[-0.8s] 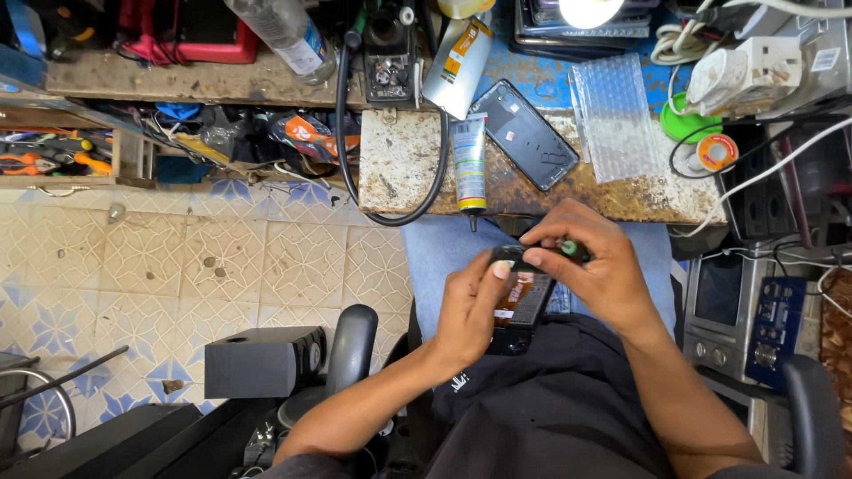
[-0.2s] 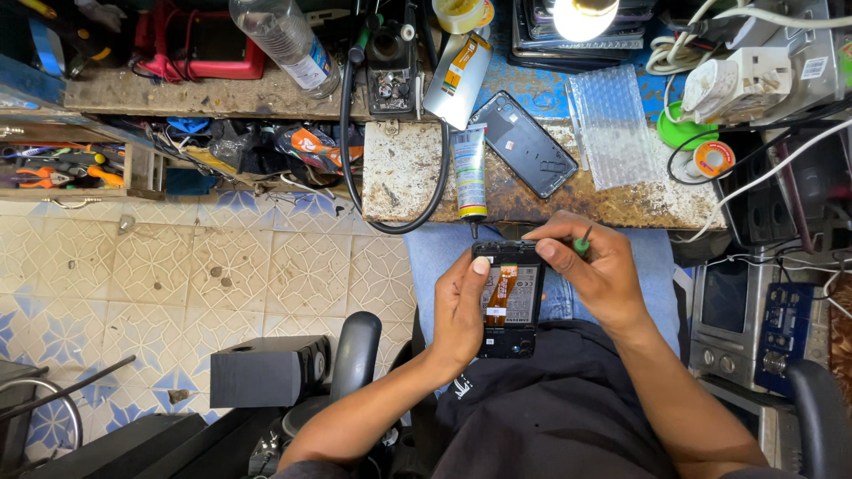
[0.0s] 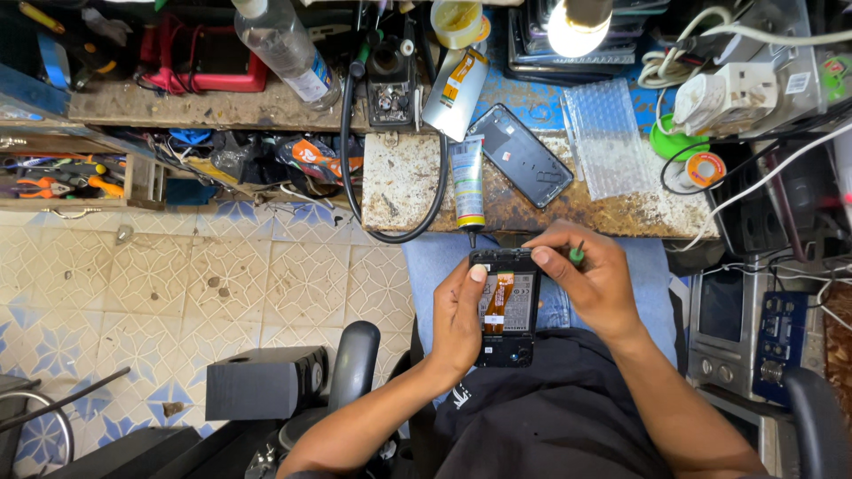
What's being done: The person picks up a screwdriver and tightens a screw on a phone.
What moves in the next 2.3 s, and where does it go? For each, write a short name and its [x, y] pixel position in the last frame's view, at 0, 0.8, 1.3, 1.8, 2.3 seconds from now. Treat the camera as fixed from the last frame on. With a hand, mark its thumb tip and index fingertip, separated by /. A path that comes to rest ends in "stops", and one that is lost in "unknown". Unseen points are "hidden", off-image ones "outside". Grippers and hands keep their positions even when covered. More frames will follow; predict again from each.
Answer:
opened black smartphone: [505, 306] [517, 317] [521, 319] [515, 319] [513, 313]
green-capped screwdriver: [576, 255] [563, 266] [545, 266] [546, 268] [555, 256]
left hand: [479, 264]/[514, 270] [502, 278]/[511, 305] [514, 287]/[523, 307] [504, 285]/[511, 310] [495, 278]/[506, 303]
right hand: [536, 244]/[525, 245] [517, 272]/[513, 265] [507, 276]/[502, 269] [505, 270]/[504, 267] [522, 250]/[506, 254]

